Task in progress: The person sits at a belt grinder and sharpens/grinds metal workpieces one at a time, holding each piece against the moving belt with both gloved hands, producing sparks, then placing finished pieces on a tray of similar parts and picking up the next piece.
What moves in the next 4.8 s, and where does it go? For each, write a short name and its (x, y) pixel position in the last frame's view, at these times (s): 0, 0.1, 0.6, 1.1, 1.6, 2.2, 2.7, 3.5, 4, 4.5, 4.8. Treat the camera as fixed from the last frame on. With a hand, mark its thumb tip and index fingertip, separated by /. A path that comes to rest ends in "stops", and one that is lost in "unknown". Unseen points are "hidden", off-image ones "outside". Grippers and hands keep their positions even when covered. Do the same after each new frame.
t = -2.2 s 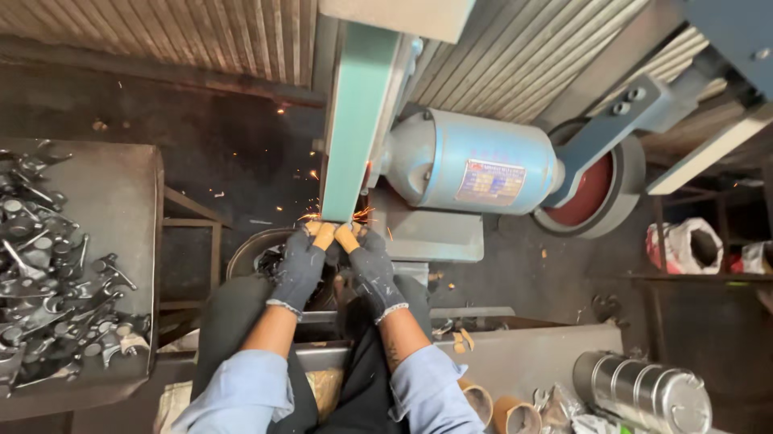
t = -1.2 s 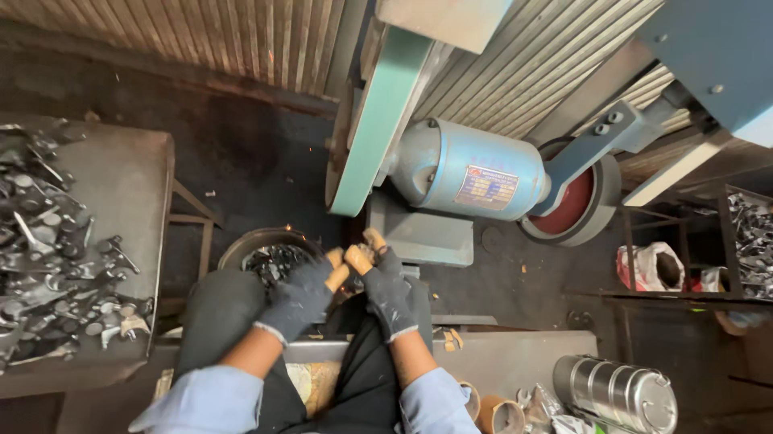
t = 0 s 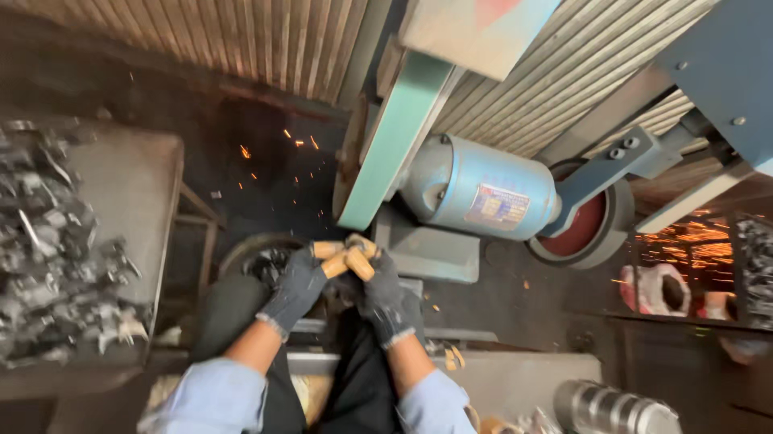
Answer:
forged steel shift fork: (350, 245) (359, 239) (344, 227) (366, 231) (350, 254) (345, 247) (352, 274) (340, 247) (347, 263) (350, 237) (368, 244)
left hand: (347, 254)/(349, 242) (345, 249)/(350, 243) (328, 237)/(332, 224) (357, 242)/(355, 231) (349, 275)/(344, 251) (360, 260)/(366, 244) (350, 299)/(345, 256) (345, 259)/(350, 252) (354, 289)/(351, 254) (345, 243)/(340, 240) (355, 263)/(355, 257)
right hand: (352, 242)/(344, 235) (353, 243)/(353, 237) (351, 231)/(342, 230) (374, 236)/(363, 233) (345, 270)/(339, 262) (339, 249)/(328, 235) (342, 292)/(343, 268) (328, 251)/(324, 244) (354, 264)/(344, 264) (351, 245)/(346, 246) (376, 237)/(371, 234)

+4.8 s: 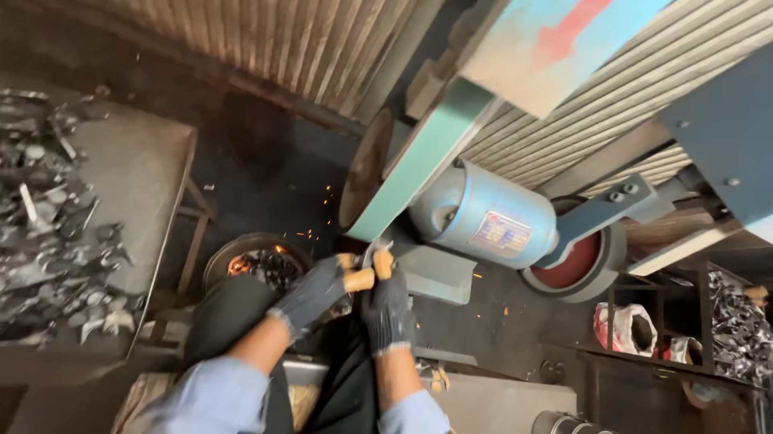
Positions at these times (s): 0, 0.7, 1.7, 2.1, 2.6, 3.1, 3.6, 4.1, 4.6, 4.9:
forged steel shift fork: (370, 254) (282, 295) hidden hidden hidden hidden hidden hidden hidden hidden
forged steel shift fork: (114, 240) hidden (345, 237) (342, 237) (348, 238) (368, 244) (366, 267) (353, 240) stops
left hand: (356, 271)/(355, 265) (137, 208)/(136, 207) (347, 241)/(342, 234) (342, 239)/(345, 239) (345, 237)/(345, 234) (361, 252)/(358, 240) (350, 283)/(355, 270) (343, 250)/(347, 238) (353, 254)/(357, 241) (343, 255)/(350, 247)
right hand: (379, 248)/(373, 244) (294, 302)/(297, 287) (350, 228)/(332, 227) (349, 250)/(351, 250) (355, 242)/(348, 244) (373, 248)/(368, 249) (358, 273)/(364, 257) (349, 246)/(352, 246) (358, 248)/(346, 240) (353, 246)/(352, 243)

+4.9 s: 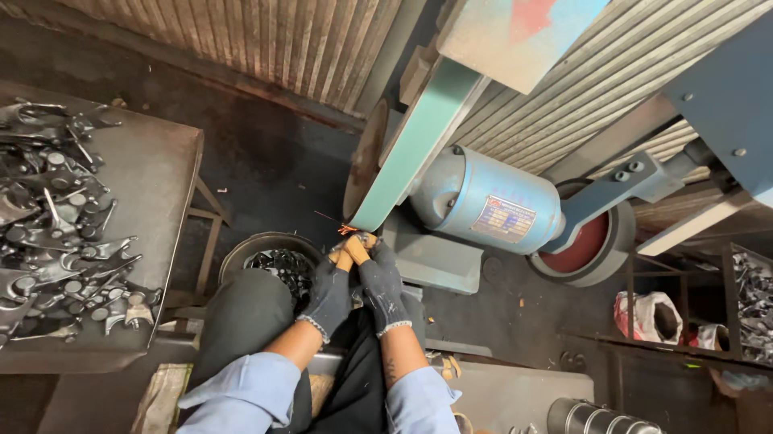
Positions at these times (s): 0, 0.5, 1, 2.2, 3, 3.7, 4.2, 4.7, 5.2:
forged steel shift fork: (359, 239) (354, 236) (373, 241) (360, 276) (356, 244) (352, 266) (358, 237) (372, 238) (321, 287)
left hand: (348, 254)/(354, 245) (348, 238)/(348, 229) (370, 247)/(368, 239) (360, 298)/(366, 264) (369, 267)/(375, 258) (357, 292)/(362, 256) (344, 246)/(341, 232) (383, 243)/(384, 244) (147, 235)/(148, 240)
right hand: (357, 244)/(356, 242) (361, 243)/(352, 243) (385, 253)/(375, 246) (359, 280)/(353, 258) (352, 263)/(345, 253) (352, 271)/(347, 270) (356, 237)/(348, 241) (384, 230)/(372, 225) (342, 285)/(341, 266)

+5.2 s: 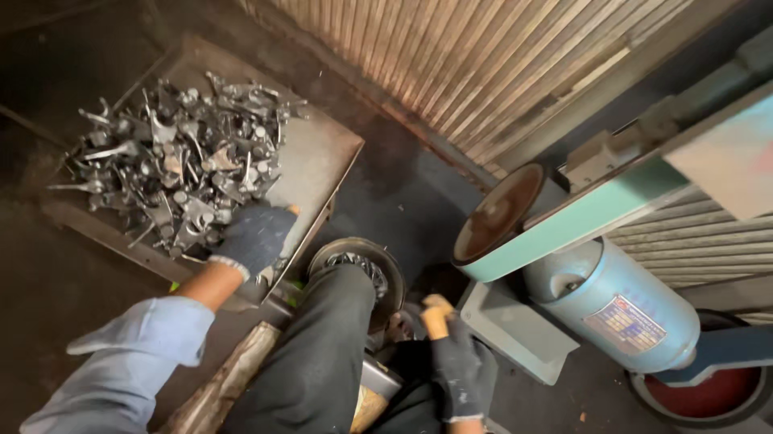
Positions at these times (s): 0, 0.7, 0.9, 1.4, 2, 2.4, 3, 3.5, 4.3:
forged steel shift fork: hidden (422, 332) (451, 301) (448, 283) (455, 281) (468, 289) (454, 313) (455, 278) (462, 290)
left hand: (296, 214)/(294, 218) (407, 348)/(415, 326) (454, 315)/(454, 305) (435, 292)/(444, 284) (447, 285)/(454, 273) (457, 296)/(452, 284) (432, 326)/(431, 314) (442, 288)/(441, 278) (446, 303)/(451, 299)
right hand: (434, 323)/(437, 304) (440, 331)/(426, 332) (450, 301)/(432, 290) (453, 291)/(445, 279) (462, 288)/(452, 286) (473, 295)/(465, 294) (452, 320)/(473, 304) (452, 281)/(443, 282) (459, 292)/(462, 283)

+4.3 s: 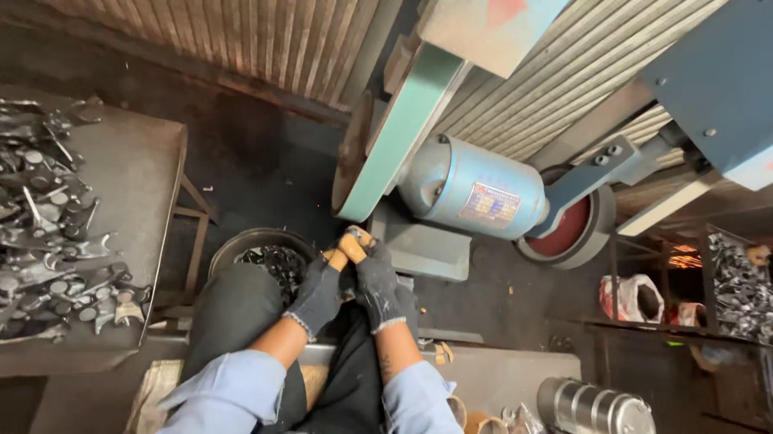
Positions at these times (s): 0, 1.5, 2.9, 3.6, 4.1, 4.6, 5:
forged steel shift fork: (354, 236) (363, 237) (341, 258) (346, 238) (347, 256) (330, 230) (359, 234)
left hand: (344, 255)/(348, 249) (353, 244)/(350, 242) (337, 290)/(342, 247) (359, 234)/(368, 236) (355, 271)/(363, 249) (327, 236)/(326, 227) (352, 244)/(349, 233)
right hand: (350, 239)/(351, 230) (372, 246)/(367, 235) (335, 284)/(346, 252) (352, 249)/(339, 238) (361, 254)/(346, 252) (333, 235)/(329, 238) (358, 241)/(354, 241)

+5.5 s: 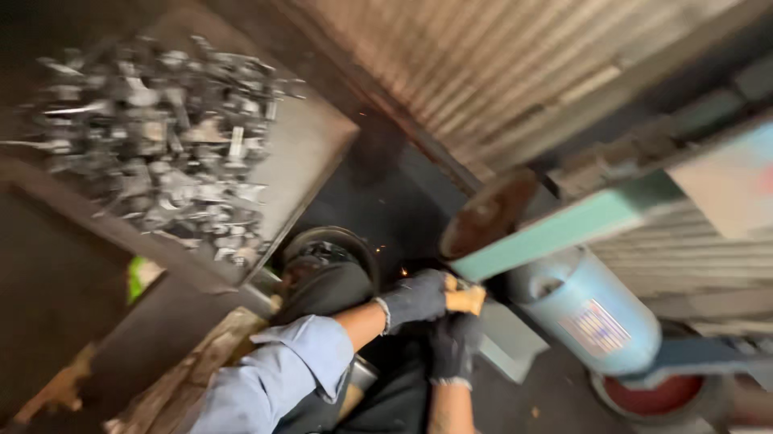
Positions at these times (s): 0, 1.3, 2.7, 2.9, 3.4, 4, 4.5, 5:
forged steel shift fork: hidden (423, 298) (451, 286) (456, 291) (439, 301) (437, 277) (445, 284) (433, 271)
left hand: (459, 302)/(462, 294) (407, 307)/(406, 294) (443, 287)/(442, 281) (445, 293)/(444, 287) (412, 309)/(412, 297) (427, 287)/(424, 280) (438, 292)/(442, 278) (425, 275)/(432, 268)
right hand: (448, 291)/(446, 276) (425, 302)/(415, 293) (454, 283)/(445, 280) (461, 301)/(453, 293) (437, 312)/(458, 296) (434, 279)/(424, 280) (441, 285)/(434, 270) (431, 272)/(424, 271)

